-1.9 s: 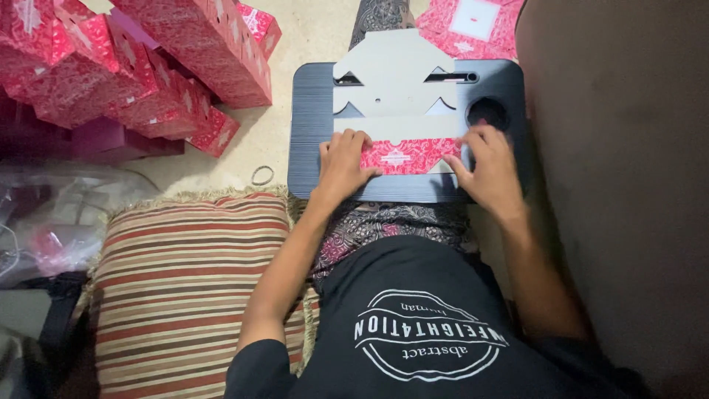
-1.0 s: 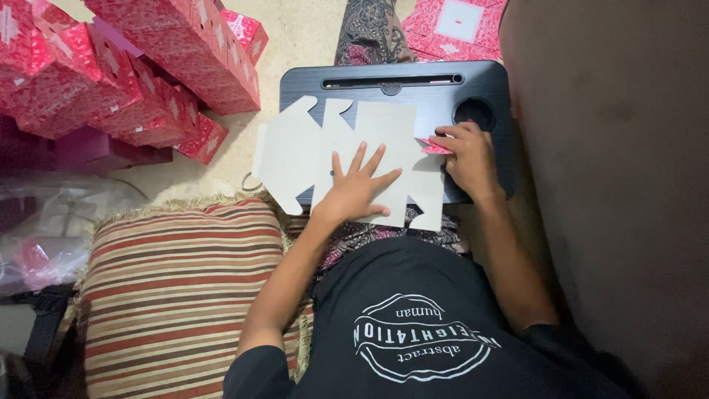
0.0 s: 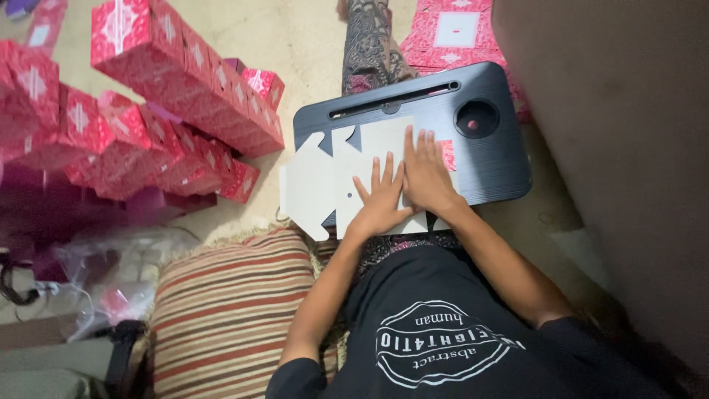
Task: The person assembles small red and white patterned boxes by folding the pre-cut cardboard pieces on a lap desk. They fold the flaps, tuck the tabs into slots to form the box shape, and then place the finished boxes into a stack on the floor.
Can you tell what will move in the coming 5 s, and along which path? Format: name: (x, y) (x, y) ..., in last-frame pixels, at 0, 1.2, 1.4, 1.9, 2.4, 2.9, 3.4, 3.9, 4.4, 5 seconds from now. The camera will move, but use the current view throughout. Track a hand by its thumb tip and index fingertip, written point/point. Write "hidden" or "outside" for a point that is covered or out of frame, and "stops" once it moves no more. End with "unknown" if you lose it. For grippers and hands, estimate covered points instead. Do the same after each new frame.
red and white patterned cardboard box: (370, 177) (373, 197) (371, 198) (365, 199) (364, 201) (378, 195) (377, 198) (376, 202) (381, 194) (380, 194)
left hand: (421, 210)/(403, 164) (380, 188)/(378, 182) (371, 179)/(375, 175) (356, 172)/(349, 144) (346, 170)/(327, 129) (356, 221)/(350, 187) (331, 200)/(297, 161) (321, 195)/(300, 154) (335, 267)/(330, 203) (329, 216)/(333, 186)
right hand: (404, 168)/(409, 129) (377, 172)/(379, 144) (371, 181)/(374, 156) (384, 171)/(408, 138) (347, 196)/(352, 154) (339, 195)/(342, 157) (339, 199)/(342, 166) (328, 208)/(326, 168) (319, 216)/(322, 179) (322, 223)/(325, 167)

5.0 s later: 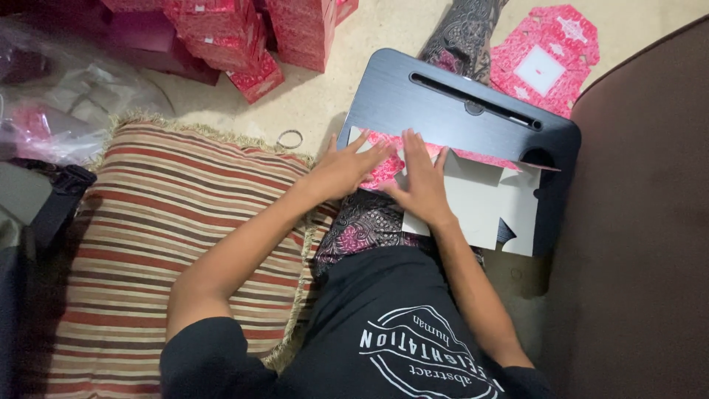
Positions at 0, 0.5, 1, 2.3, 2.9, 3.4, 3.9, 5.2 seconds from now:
red and white patterned cardboard box: (441, 191) (444, 187) (445, 189) (452, 184) (442, 175) (434, 165) (439, 160) (413, 143)
left hand: (370, 180)/(391, 154) (342, 175)/(369, 185) (351, 176)/(377, 188) (418, 188)/(430, 173) (394, 180)/(401, 166) (385, 193)/(426, 186) (386, 193)/(422, 189) (376, 168)/(391, 168)
right hand: (374, 187)/(402, 132) (398, 192)/(401, 136) (424, 234)/(414, 178) (423, 197)/(449, 141) (446, 238)/(439, 179) (440, 188)/(466, 152) (467, 202)/(493, 151) (474, 198)/(482, 172)

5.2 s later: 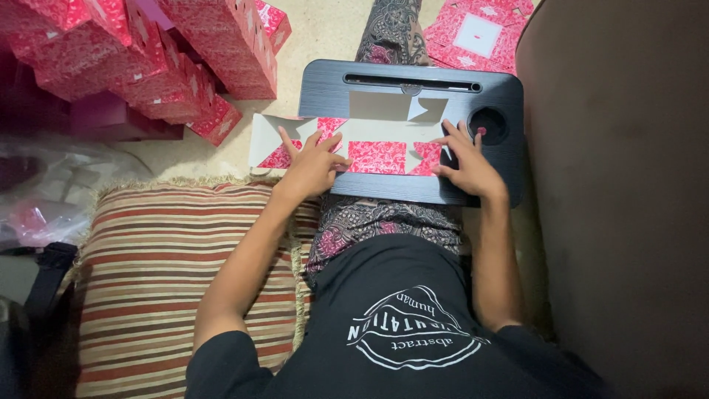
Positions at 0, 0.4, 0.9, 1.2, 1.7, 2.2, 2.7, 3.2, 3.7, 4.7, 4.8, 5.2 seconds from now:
red and white patterned cardboard box: (360, 139) (355, 141) (347, 155) (348, 161) (355, 175) (389, 131) (367, 127) (360, 129) (408, 119) (343, 139) (346, 138) (370, 134)
left hand: (333, 171)/(347, 168) (372, 162)/(381, 141) (370, 165)/(378, 151) (382, 174)/(385, 155) (400, 181)/(399, 143) (370, 155)/(340, 109) (385, 156)/(369, 126) (384, 155)/(375, 138) (388, 161)/(397, 140) (379, 177)/(365, 153) (375, 176)/(367, 159) (372, 191)/(376, 179)
right hand: (433, 173)/(433, 147) (421, 160)/(428, 157) (399, 161)/(405, 159) (402, 156)/(405, 156) (399, 166)/(397, 165) (455, 143)/(449, 153) (433, 140)/(434, 154) (411, 151)/(415, 167) (413, 150)/(417, 156) (381, 177)/(381, 171) (370, 185)/(365, 179) (379, 188)/(374, 164)

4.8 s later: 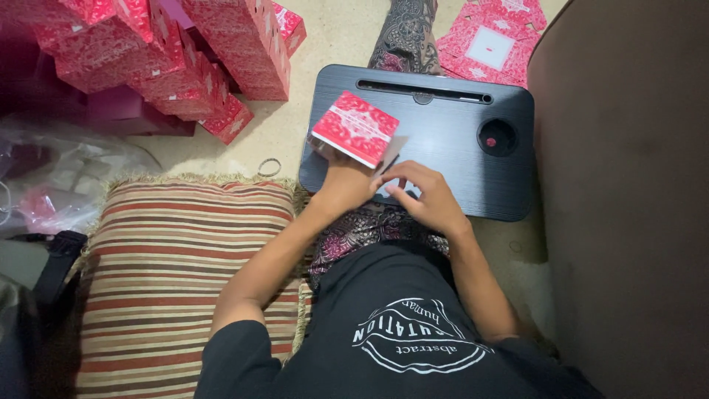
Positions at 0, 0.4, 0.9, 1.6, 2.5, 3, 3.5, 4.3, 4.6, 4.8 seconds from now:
red and white patterned cardboard box: (357, 139) (382, 135) (405, 132) (412, 128) (399, 124) (421, 120) (404, 125) (411, 152) (410, 165) (414, 165)
left hand: (383, 177)/(376, 160) (380, 192)/(384, 181) (385, 199)/(387, 185) (372, 158)/(377, 141) (377, 163)/(377, 156) (389, 155)/(387, 153) (391, 159)/(391, 164) (402, 173)/(405, 156) (382, 154)/(382, 124) (379, 154)/(398, 153)
right hand: (379, 186)/(374, 180) (388, 189)/(384, 165) (415, 168)/(414, 132) (440, 152)/(447, 144) (418, 154)/(406, 154) (422, 152)/(415, 143) (405, 163)/(402, 153) (427, 158)/(424, 157) (429, 157)/(460, 170) (436, 154)/(445, 163)

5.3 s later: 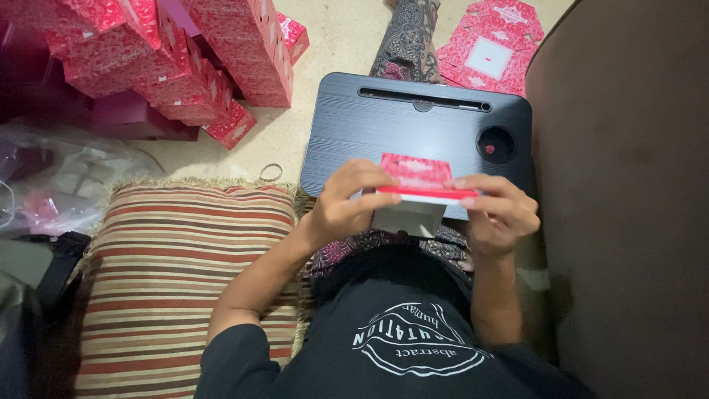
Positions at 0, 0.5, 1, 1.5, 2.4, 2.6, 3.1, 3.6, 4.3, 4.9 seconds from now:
red and white patterned cardboard box: (415, 196) (414, 236) (414, 238) (414, 213) (411, 189) (408, 179) stops
left hand: (380, 189)/(404, 201) (402, 210)/(401, 206) (398, 204)/(412, 200) (379, 170)/(379, 142) (385, 190)/(368, 194) (370, 177)/(364, 179) (374, 177)/(368, 177) (364, 172)/(357, 172) stops
right hand: (459, 196)/(459, 208) (446, 205)/(443, 221) (432, 205)/(426, 208) (454, 191)/(455, 168) (434, 178)/(444, 201) (437, 176)/(443, 192) stops

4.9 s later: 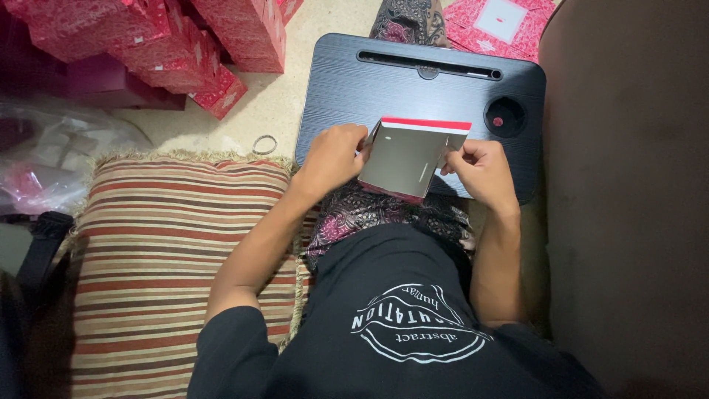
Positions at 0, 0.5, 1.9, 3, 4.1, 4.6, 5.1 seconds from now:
red and white patterned cardboard box: (408, 157) (410, 147) (409, 109) (367, 26) outside outside outside
left hand: (368, 151)/(359, 151) (375, 157)/(362, 153) (393, 147)/(391, 138) (378, 107)/(350, 51) outside outside outside
right hand: (446, 156)/(446, 171) (442, 153)/(447, 165) (427, 139)/(433, 131) (461, 126)/(449, 100) (441, 130)/(425, 121) (435, 125)/(423, 119) (427, 94)/(417, 87)

